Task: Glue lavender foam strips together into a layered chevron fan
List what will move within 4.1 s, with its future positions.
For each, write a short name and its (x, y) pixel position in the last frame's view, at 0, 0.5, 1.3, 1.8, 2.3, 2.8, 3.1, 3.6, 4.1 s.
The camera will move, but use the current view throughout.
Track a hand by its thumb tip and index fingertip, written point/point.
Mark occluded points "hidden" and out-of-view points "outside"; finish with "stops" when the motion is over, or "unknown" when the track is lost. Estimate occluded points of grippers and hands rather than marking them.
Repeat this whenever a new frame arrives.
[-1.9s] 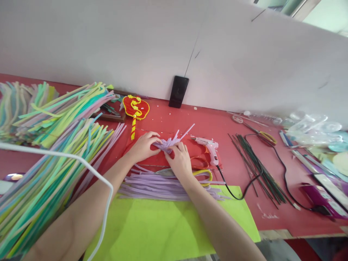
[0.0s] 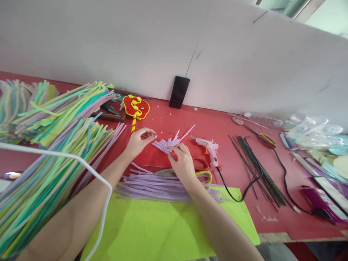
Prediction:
left hand: (156, 135)/(154, 134) (164, 143)/(163, 141) (161, 144)/(165, 139) (165, 152)/(166, 140) (164, 147)/(167, 144) (161, 147)/(166, 141) (162, 150)/(168, 143) (163, 149)/(167, 147) (164, 149)/(170, 142)
right hand: (171, 152)/(166, 148) (170, 149)/(167, 152) (174, 150)/(171, 153) (180, 146)/(176, 150) (177, 151)/(176, 160) (176, 160)/(170, 154) (177, 159)/(171, 154) (178, 157)/(173, 154) (179, 155)/(174, 152)

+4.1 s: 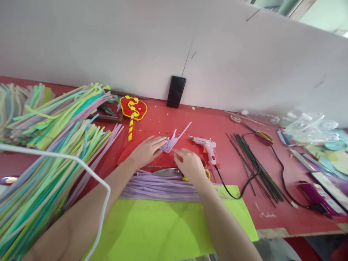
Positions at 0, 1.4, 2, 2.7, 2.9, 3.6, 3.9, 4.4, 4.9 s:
left hand: (162, 149)/(168, 142) (164, 152)/(167, 143) (156, 141)/(162, 138) (168, 148)/(168, 152) (166, 146)/(169, 143) (163, 145)/(164, 145) stops
right hand: (177, 155)/(172, 152) (173, 159)/(168, 155) (178, 144)/(176, 150) (189, 139)/(188, 149) (182, 143)/(174, 145) (176, 147)/(168, 150) (178, 146)/(170, 151) (177, 146)/(171, 152) (179, 144)/(171, 146)

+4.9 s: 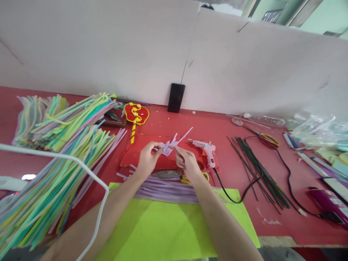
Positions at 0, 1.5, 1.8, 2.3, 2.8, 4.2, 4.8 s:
lavender chevron fan of strips: (167, 149) (168, 145) (167, 145) (163, 139) (159, 135) (171, 151) (171, 151)
left hand: (162, 149)/(162, 149) (163, 155)/(164, 144) (158, 153)/(164, 144) (155, 146)/(158, 140) (157, 142)/(155, 136) (166, 151)/(164, 150) (159, 145)/(160, 146)
right hand: (176, 147)/(169, 149) (183, 148)/(184, 145) (183, 148)/(184, 145) (179, 150)/(179, 147) (178, 147)/(176, 145) (173, 149)/(169, 151) (175, 148)/(177, 156)

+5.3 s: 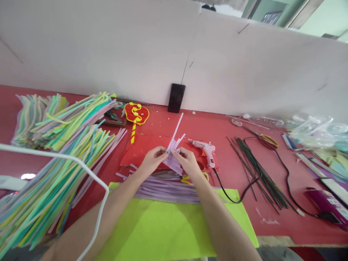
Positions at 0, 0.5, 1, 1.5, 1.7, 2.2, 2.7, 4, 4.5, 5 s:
lavender chevron fan of strips: (173, 157) (164, 144) (165, 142) (164, 142) (164, 141) (164, 141) (167, 145) (169, 148) stops
left hand: (170, 154)/(167, 155) (160, 145)/(158, 145) (162, 145)/(158, 147) (161, 145)/(158, 146) (161, 145)/(156, 146) (160, 145)/(157, 146) (164, 147)/(160, 147) (165, 151)/(165, 150) stops
right hand: (172, 151)/(177, 159) (171, 152)/(171, 153) (182, 145)/(179, 150) (196, 140)/(193, 141) (203, 138)/(199, 141) (196, 140)/(192, 145) (175, 147)/(174, 149) (172, 151)/(171, 153) stops

